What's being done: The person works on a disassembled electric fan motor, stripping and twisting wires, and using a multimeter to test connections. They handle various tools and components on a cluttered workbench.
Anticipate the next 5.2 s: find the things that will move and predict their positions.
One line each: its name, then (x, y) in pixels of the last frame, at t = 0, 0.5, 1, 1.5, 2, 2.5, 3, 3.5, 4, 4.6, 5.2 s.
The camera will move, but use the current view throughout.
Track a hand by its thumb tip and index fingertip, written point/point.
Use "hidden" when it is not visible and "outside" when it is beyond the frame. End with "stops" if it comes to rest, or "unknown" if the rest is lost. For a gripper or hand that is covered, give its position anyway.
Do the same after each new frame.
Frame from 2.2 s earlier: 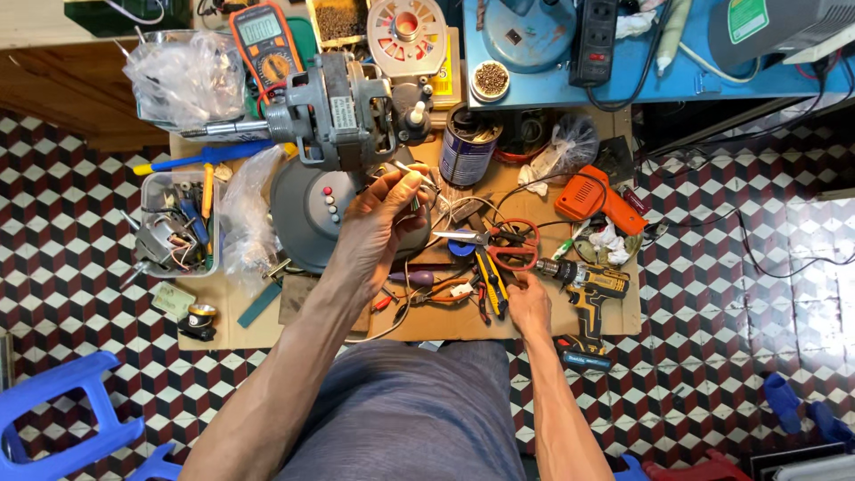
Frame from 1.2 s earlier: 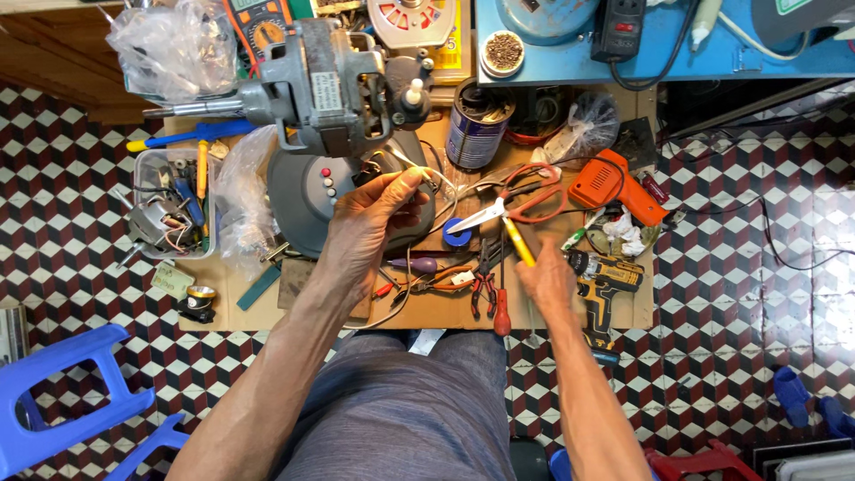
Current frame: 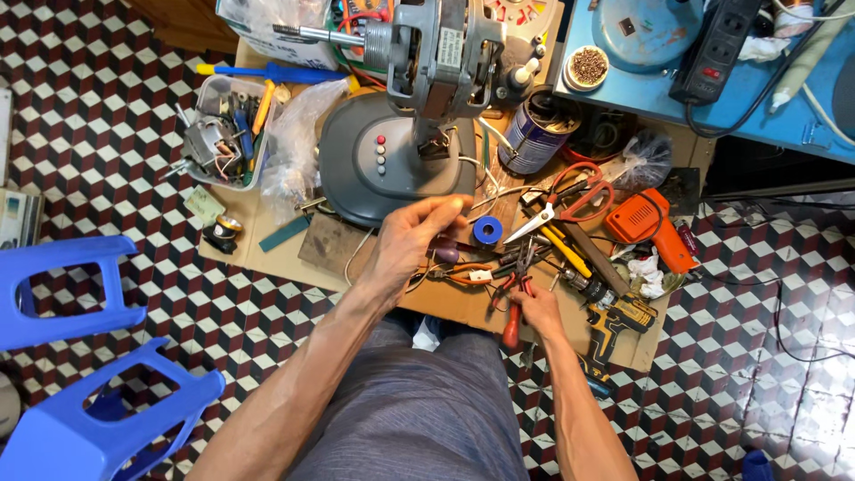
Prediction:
red-handled screwdriver: (513, 321) (479, 320) (324, 249) (257, 191) (264, 185) (245, 143) (224, 120) (232, 141) (238, 156) (238, 165) (280, 250)
red and black pliers: (516, 277) (446, 298) (209, 205) (180, 177) (176, 177) (166, 143) (130, 124) (176, 135) (171, 132) (171, 132) hidden
small metal motor: (210, 144) (210, 144) (210, 144) (210, 144) (183, 150) (80, 188) (107, 209) (116, 220) (117, 220) (114, 213) (125, 132)
pale yellow wire stripper: hidden hidden hidden hidden hidden (169, 141) (169, 141) hidden hidden (192, 118) (244, 200)
left hand: (449, 210)/(466, 211) (463, 278)/(471, 288) (229, 182)/(243, 185) (200, 173)/(191, 142) (203, 168)/(172, 120) (102, 202)/(65, 172) (118, 220)/(95, 205) (128, 227)/(108, 219) (123, 225)/(111, 221) (126, 222)/(113, 212) (138, 142)/(133, 124)
right hand: (515, 291)/(509, 293) (465, 298)/(461, 301) (320, 256)/(319, 257) (234, 152)/(247, 170) (240, 157)/(251, 174) (221, 134)/(238, 150) (203, 117)/(221, 133) (241, 162)/(254, 163) (237, 160)/(252, 160) (206, 138)/(210, 137) (258, 220)/(262, 217)

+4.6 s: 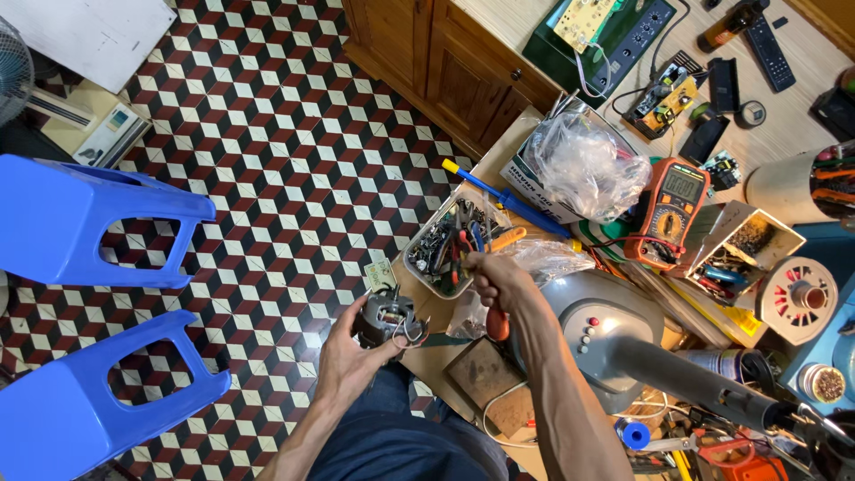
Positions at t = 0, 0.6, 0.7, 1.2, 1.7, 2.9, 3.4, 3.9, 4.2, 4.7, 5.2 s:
red-handled screwdriver: (496, 314) (543, 455) outside outside outside outside hidden hidden hidden hidden outside
small metal motor: (386, 318) (441, 255) (455, 246) (459, 247) (443, 269) (458, 301) stops
pale yellow wire stripper: (481, 254) (527, 387) (535, 401) (596, 477) outside outside outside hidden hidden hidden hidden
small black capacitor: hidden hidden hidden hidden hidden (699, 466) outside outside outside outside outside
left hand: (406, 344)/(363, 298) (455, 276)/(434, 236) (471, 275)/(450, 242) (479, 264)/(436, 222) (452, 296)/(414, 252) outside/(691, 460) outside outside outside outside outside
right hand: (466, 262)/(481, 273) (519, 401)/(519, 396) (527, 422)/(529, 425) outside outside outside/(632, 474) outside outside outside outside outside

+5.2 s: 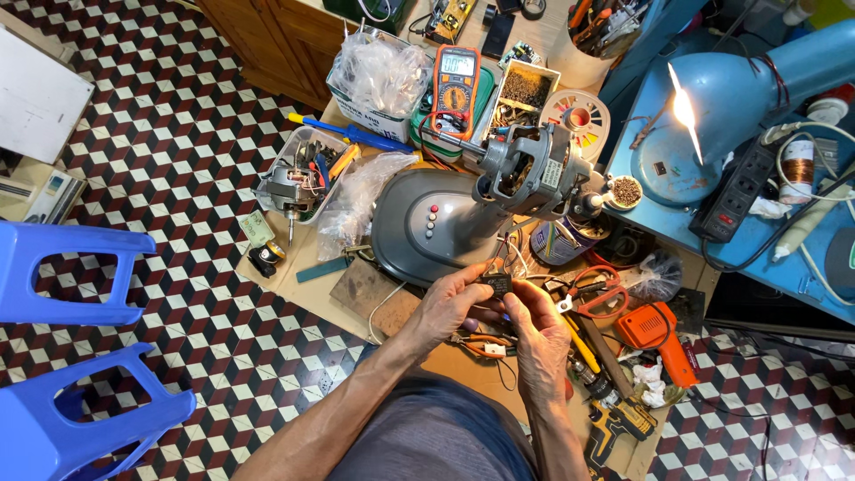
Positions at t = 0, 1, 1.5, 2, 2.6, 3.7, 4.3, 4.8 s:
small black capacitor: (497, 283) (494, 292) (496, 301) (505, 303) (500, 302) stops
left hand: (487, 288)/(502, 268) (494, 271)/(501, 274) (490, 259)/(501, 271) (491, 260)/(499, 272) (493, 265)/(503, 263) (493, 265)/(500, 265) (488, 257)/(498, 260) (490, 257)/(500, 257)
right hand: (512, 299)/(513, 281) (505, 286)/(504, 272) (509, 286)/(503, 278) (520, 289)/(514, 280) (517, 289)/(511, 280) (510, 286)/(500, 277) (502, 279)/(487, 270) (505, 280)/(488, 274)

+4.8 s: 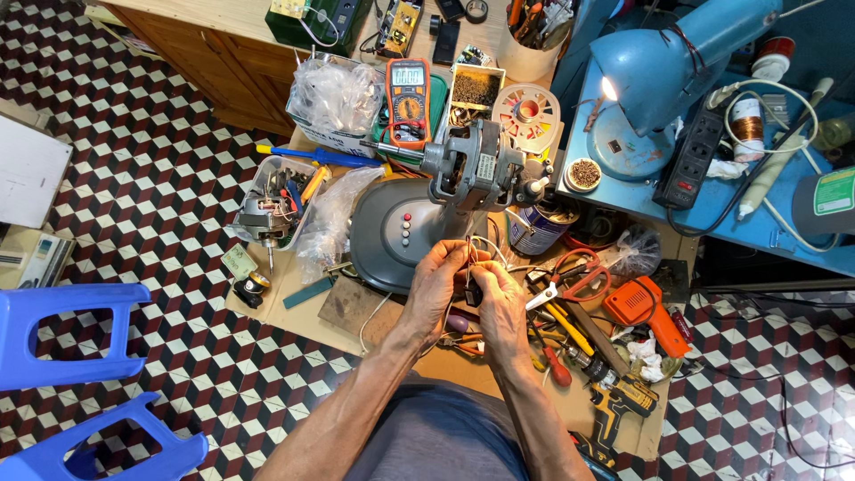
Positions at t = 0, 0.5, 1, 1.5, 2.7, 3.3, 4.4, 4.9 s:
small black capacitor: (473, 291) (478, 294) (477, 295) (483, 296) (478, 294) (481, 312) (392, 290) (321, 290)
left hand: (462, 248)/(473, 247) (464, 244)/(474, 245) (448, 240)/(459, 248) (448, 245)/(449, 239) (462, 261)/(472, 266) (457, 285)/(468, 278) (377, 278)/(393, 273) (309, 278)/(321, 273)
right hand: (480, 269)/(464, 265) (485, 269)/(465, 269) (486, 270)/(472, 271) (490, 277)/(482, 271) (472, 280)/(468, 278) (490, 297)/(484, 293) (436, 267)/(417, 266) (347, 269)/(339, 274)

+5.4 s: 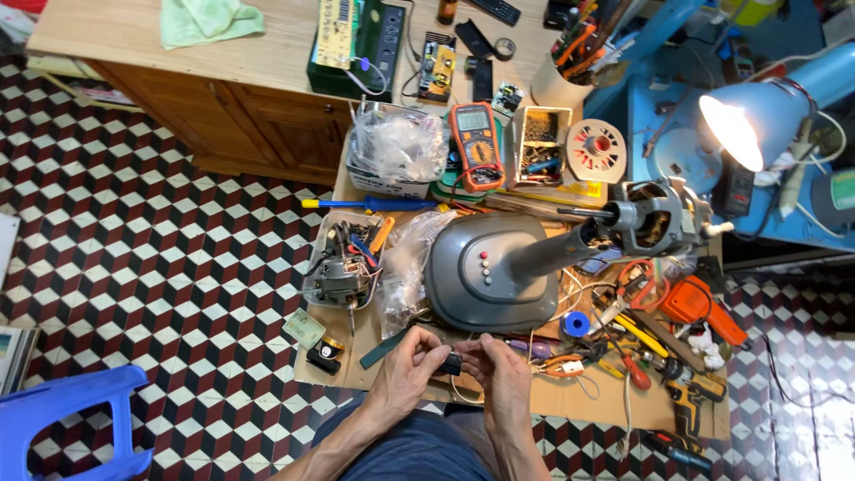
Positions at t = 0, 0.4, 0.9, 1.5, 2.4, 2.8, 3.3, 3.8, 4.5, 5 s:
grey fan with exposed motor: (550, 254) (550, 254) (556, 253) (571, 275) (609, 267) (561, 254) (552, 256) (554, 246) stops
small black capacitor: (452, 363) (432, 259) hidden hidden hidden (422, 290) (436, 287) (460, 286) (422, 241) (427, 239)
red and black multimeter probe leads: (461, 203) (461, 203) (459, 198) (473, 196) (438, 233) (451, 228) (483, 231) (510, 237) (482, 272) (527, 306)
left hand: (444, 350)/(438, 350) (433, 232)/(441, 235) (458, 207)/(438, 204) (457, 196)/(468, 202) (443, 245)/(442, 267) (465, 257)/(482, 267) (473, 255)/(497, 270) (494, 248)/(515, 265) (455, 199)/(478, 210) (442, 200)/(457, 210)
right hand: (490, 340)/(475, 348) (558, 319)/(557, 313) (547, 245)/(559, 234) (570, 267)/(593, 253) (627, 254)/(650, 249) (560, 243)/(593, 234) (549, 243)/(567, 239) (551, 237)/(563, 232) (477, 333)/(470, 345) (589, 404)/(580, 387)

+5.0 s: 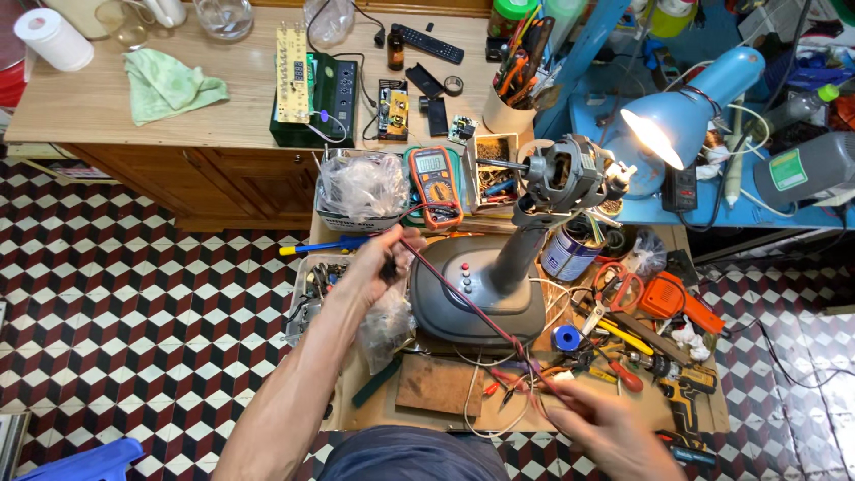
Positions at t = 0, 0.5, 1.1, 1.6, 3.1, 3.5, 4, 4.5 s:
small black capacitor: (389, 267) hidden hidden (444, 326) (559, 358) (547, 338) (536, 328) (531, 327)
red and black multimeter probe leads: (481, 318) (637, 359) (452, 332) (504, 325) (587, 374) (558, 368) (571, 362) (567, 361)
left hand: (398, 228)/(415, 236) (426, 317)/(421, 335) (456, 301)/(474, 315) (447, 284)/(469, 307) (560, 335)/(558, 332) (560, 327)/(554, 325) (547, 320)/(541, 309) (542, 324)/(536, 311)
right hand: (562, 409)/(553, 393) (778, 366)/(785, 346) (481, 366)/(474, 324) (504, 339)/(498, 327) (585, 351)/(569, 349) (600, 343)/(584, 327) (564, 330)/(544, 314) (555, 331)/(536, 320)

